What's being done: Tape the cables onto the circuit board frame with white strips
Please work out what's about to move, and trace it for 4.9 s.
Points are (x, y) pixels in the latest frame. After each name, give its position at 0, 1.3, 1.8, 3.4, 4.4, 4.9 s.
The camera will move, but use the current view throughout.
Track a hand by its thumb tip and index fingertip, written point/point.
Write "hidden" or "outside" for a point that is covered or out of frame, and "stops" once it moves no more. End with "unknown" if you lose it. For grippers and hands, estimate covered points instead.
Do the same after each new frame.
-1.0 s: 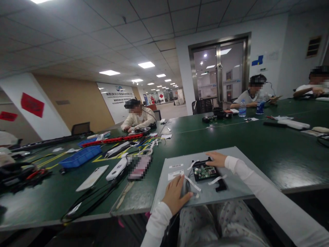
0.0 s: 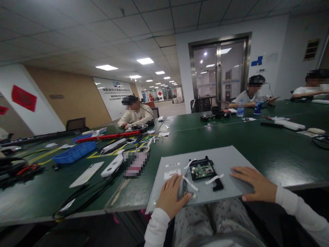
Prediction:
grey flat panel: (204, 176) (204, 174) (204, 170) (252, 141) (250, 142) (249, 143)
left hand: (188, 196)/(183, 176) (187, 188)/(187, 176) (183, 187)/(184, 177) (197, 190)/(202, 179) (176, 159)/(179, 154) (177, 158)/(180, 154)
right hand: (246, 199)/(233, 175) (244, 196)/(237, 176) (241, 190)/(234, 171) (255, 150)/(267, 151) unknown

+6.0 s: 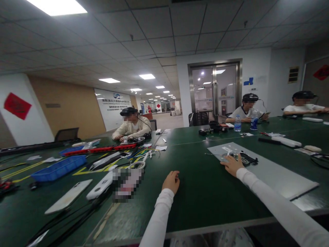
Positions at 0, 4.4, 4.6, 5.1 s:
circuit board in black frame with cables: (245, 159) (248, 143) (218, 157) (206, 178)
white tape strip: hidden hidden (223, 170) (215, 191)
right hand: (226, 166)/(222, 163) (255, 146)/(256, 144) (224, 158)/(226, 156) (211, 175)/(212, 172)

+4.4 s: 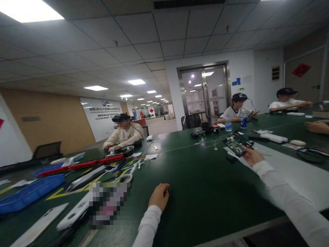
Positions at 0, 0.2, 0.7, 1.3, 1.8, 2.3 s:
circuit board in black frame with cables: (236, 146) (207, 164) (196, 189) (195, 194) stops
white tape strip: hidden (214, 178) (207, 202) stops
left hand: (166, 191)/(170, 185) (166, 191)/(170, 184) (167, 190)/(170, 190) (176, 194)/(174, 198) (177, 197)/(175, 199) (176, 197)/(174, 200)
right hand: (244, 148)/(245, 146) (214, 163)/(216, 161) (201, 184)/(203, 181) (201, 186)/(202, 178) (208, 187)/(210, 187) (214, 206)/(210, 199)

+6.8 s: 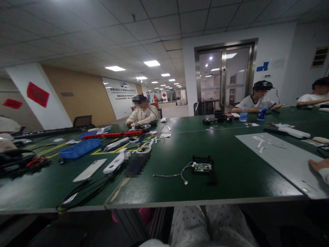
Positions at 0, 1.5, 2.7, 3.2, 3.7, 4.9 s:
grey flat panel: hidden hidden hidden hidden (240, 159) (214, 165)
circuit board in black frame with cables: (203, 167) (201, 166) (196, 163) (190, 157) (188, 146) (189, 153)

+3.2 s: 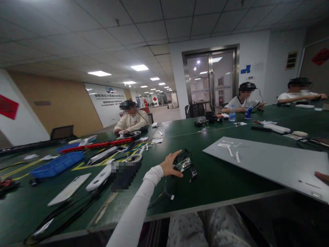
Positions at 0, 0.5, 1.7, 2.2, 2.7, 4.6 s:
grey flat panel: hidden (232, 160) (208, 168) (206, 167) hidden (201, 171)
circuit board in black frame with cables: (184, 163) (180, 152) (180, 159) (183, 161) (184, 162) (213, 155)
left hand: (181, 177)/(181, 150) (178, 167)/(177, 138) (178, 176)/(178, 143) (180, 178)/(181, 145) (181, 180)/(182, 147) (175, 161)/(176, 158)

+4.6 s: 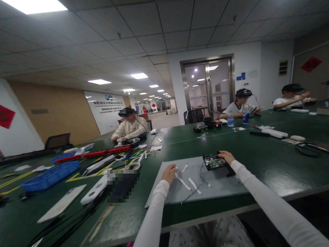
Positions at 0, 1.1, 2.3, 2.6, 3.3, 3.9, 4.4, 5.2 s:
white tape strip: (185, 167) (185, 167) (186, 170) (187, 172) (190, 162) (188, 167) (188, 171) (189, 170)
left hand: (176, 169)/(177, 166) (181, 173)/(179, 168) (178, 171)/(180, 171) (178, 172)/(180, 171) (183, 172)/(185, 169) (184, 171)/(185, 172) stops
right hand: (219, 155)/(217, 153) (217, 161)/(215, 158) (195, 186)/(196, 186) (193, 182)/(193, 182) (196, 173)/(193, 161) (196, 177)/(190, 168) (201, 173)/(195, 165) (200, 173)/(198, 172)

